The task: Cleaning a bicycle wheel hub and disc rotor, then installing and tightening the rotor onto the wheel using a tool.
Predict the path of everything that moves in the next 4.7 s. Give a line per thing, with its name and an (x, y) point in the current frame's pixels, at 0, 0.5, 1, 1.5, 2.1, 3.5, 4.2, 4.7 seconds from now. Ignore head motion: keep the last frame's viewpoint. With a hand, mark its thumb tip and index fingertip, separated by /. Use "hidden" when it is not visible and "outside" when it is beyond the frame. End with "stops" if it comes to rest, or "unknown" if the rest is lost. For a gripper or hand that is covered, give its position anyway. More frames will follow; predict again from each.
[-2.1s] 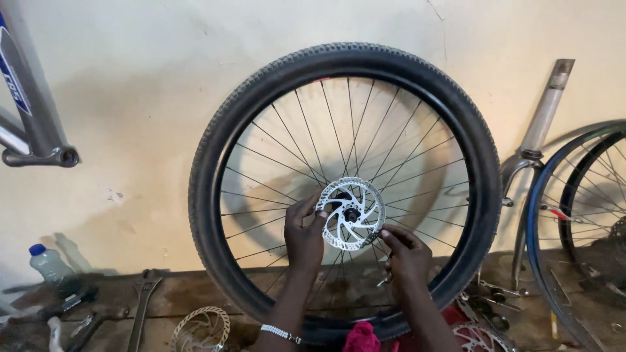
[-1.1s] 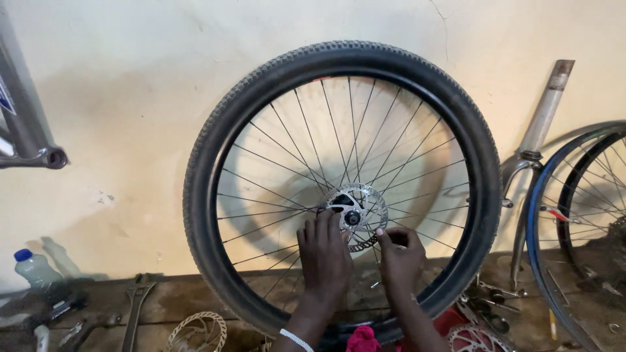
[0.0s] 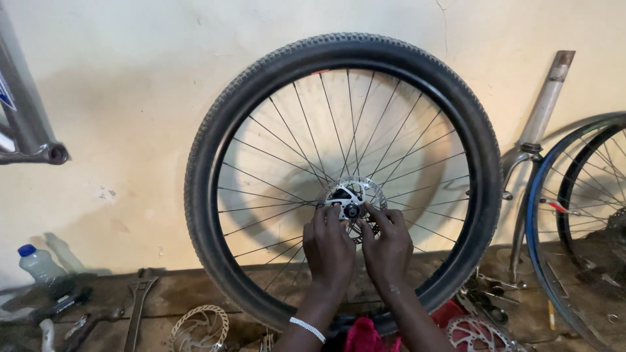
silver disc brake rotor: (353, 210) (353, 210) (354, 211) (344, 221) (360, 210) (355, 212) (358, 211) (336, 215)
pink cloth: (366, 336) (366, 336) (366, 336) (352, 342) (363, 277) (351, 278) (356, 291) (404, 305)
left hand: (344, 223)/(338, 208) (344, 224)/(339, 210) (343, 222)/(338, 209) (341, 237)/(330, 224) (343, 219)/(350, 208) (343, 221)/(340, 210) (341, 221)/(344, 207) (334, 215)/(337, 204)
right hand: (360, 222)/(368, 204) (361, 221)/(367, 204) (363, 224)/(368, 204) (354, 338)/(371, 335) (367, 226)/(371, 206) (357, 234)/(360, 226) (349, 229)/(347, 216) (443, 268)/(440, 256)

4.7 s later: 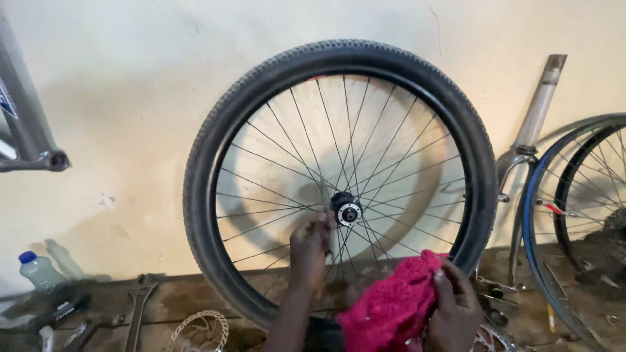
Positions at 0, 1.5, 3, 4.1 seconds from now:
silver disc brake rotor: (328, 217) (337, 227) (302, 233) (352, 218)
pink cloth: (393, 305) (344, 296) (343, 332) (347, 330)
left hand: (325, 218)/(329, 207) (293, 275)/(303, 278) (301, 230)/(322, 218) (340, 220)/(338, 207)
right hand: (432, 269)/(430, 257) (350, 210)/(350, 207) (347, 301)/(340, 302) (383, 252)/(384, 253)

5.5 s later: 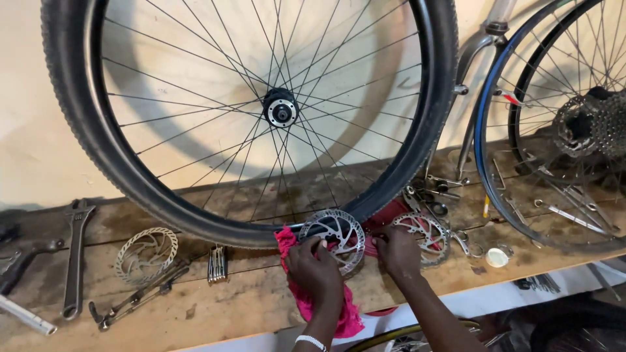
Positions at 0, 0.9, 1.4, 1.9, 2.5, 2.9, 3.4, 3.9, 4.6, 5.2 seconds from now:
silver disc brake rotor: (332, 242) (282, 154) (259, 98) (265, 111) (256, 113) (263, 113) (270, 113) stops
folding multi-tool: hidden hidden hidden hidden (292, 178) (291, 194) hidden hidden (296, 183) (296, 184)
left hand: (320, 245)/(319, 240) (270, 159)/(264, 155) (249, 99)/(242, 95) (257, 111)/(251, 107) (245, 117)/(239, 111) (254, 117)/(247, 112) (258, 123)/(253, 116) (262, 127)/(256, 122) (254, 118)/(252, 112) (255, 115)/(254, 108)
right hand: (377, 239)/(373, 234) (371, 161)/(374, 154) (273, 96)/(271, 85) (268, 106)/(268, 98) (296, 112)/(301, 107) (292, 126)/(297, 122) (298, 125)/(303, 120) (299, 116)/(304, 109) (297, 122)/(301, 117) (293, 126)/(298, 120)

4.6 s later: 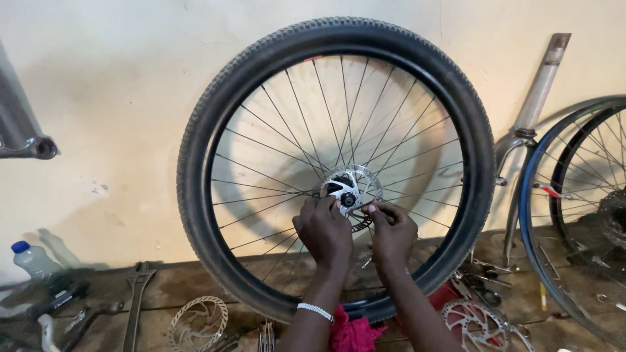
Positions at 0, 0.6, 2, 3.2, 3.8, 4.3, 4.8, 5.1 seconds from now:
folding multi-tool: (369, 260) (369, 262) hidden hidden hidden hidden (363, 253) (385, 233)
right hand: (371, 208)/(373, 203) (369, 211)/(371, 206) (351, 193)/(352, 189) (344, 189)/(352, 193) (343, 192)/(354, 194) (343, 189)/(356, 196) (369, 192)/(368, 207) (389, 212)/(376, 220)

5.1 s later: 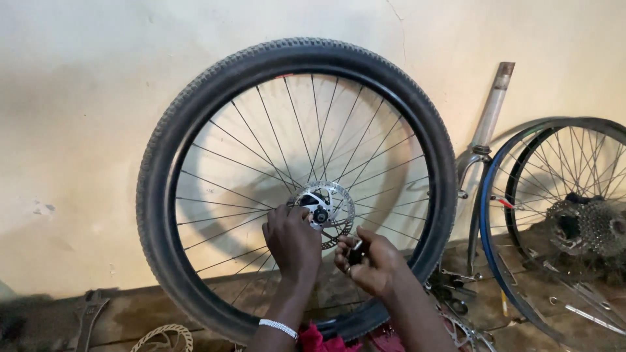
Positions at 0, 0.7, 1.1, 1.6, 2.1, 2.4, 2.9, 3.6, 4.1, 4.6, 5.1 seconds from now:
folding multi-tool: (356, 252) (345, 231) (340, 224) (324, 215) (321, 212) (326, 220) (319, 238) (321, 234) (322, 230) (319, 236) (322, 230)
left hand: (317, 227)/(306, 212) (310, 223)/(309, 216) (310, 224)/(307, 217) (308, 221)/(305, 218) (307, 221)/(307, 224) (319, 217)/(325, 215) (313, 218)/(321, 222) (317, 212)/(326, 220) (323, 211)/(329, 219) (310, 221)/(322, 219) (319, 215)/(326, 214)
right hand: (360, 231)/(347, 239) (335, 231)/(337, 227) (329, 223)/(336, 218) (314, 219)/(324, 208) (319, 210)/(330, 213) (317, 219)/(329, 216) (318, 222)/(333, 239) (314, 230)/(329, 237) (308, 227)/(328, 229) (315, 215)/(328, 238) (306, 230)/(325, 222)

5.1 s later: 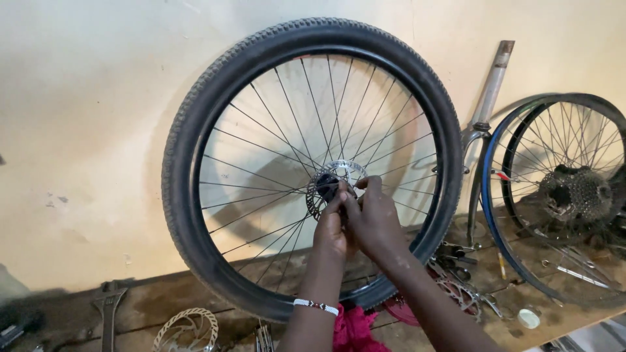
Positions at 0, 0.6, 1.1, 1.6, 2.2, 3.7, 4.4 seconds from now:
folding multi-tool: (352, 198) (354, 197) (345, 197) (356, 210) (343, 211) (353, 204) (342, 200)
left hand: (346, 185)/(352, 184) (349, 184)/(356, 191) (332, 189)/(342, 207) (345, 192)/(358, 204) (334, 194)/(345, 201) (345, 187)/(350, 201) (330, 187)/(344, 195)
right hand: (342, 197)/(356, 189) (340, 196)/(359, 192) (335, 210)/(347, 207) (360, 183)/(353, 211) (335, 197)/(350, 212) (358, 187)/(351, 208) (343, 184)/(347, 208)

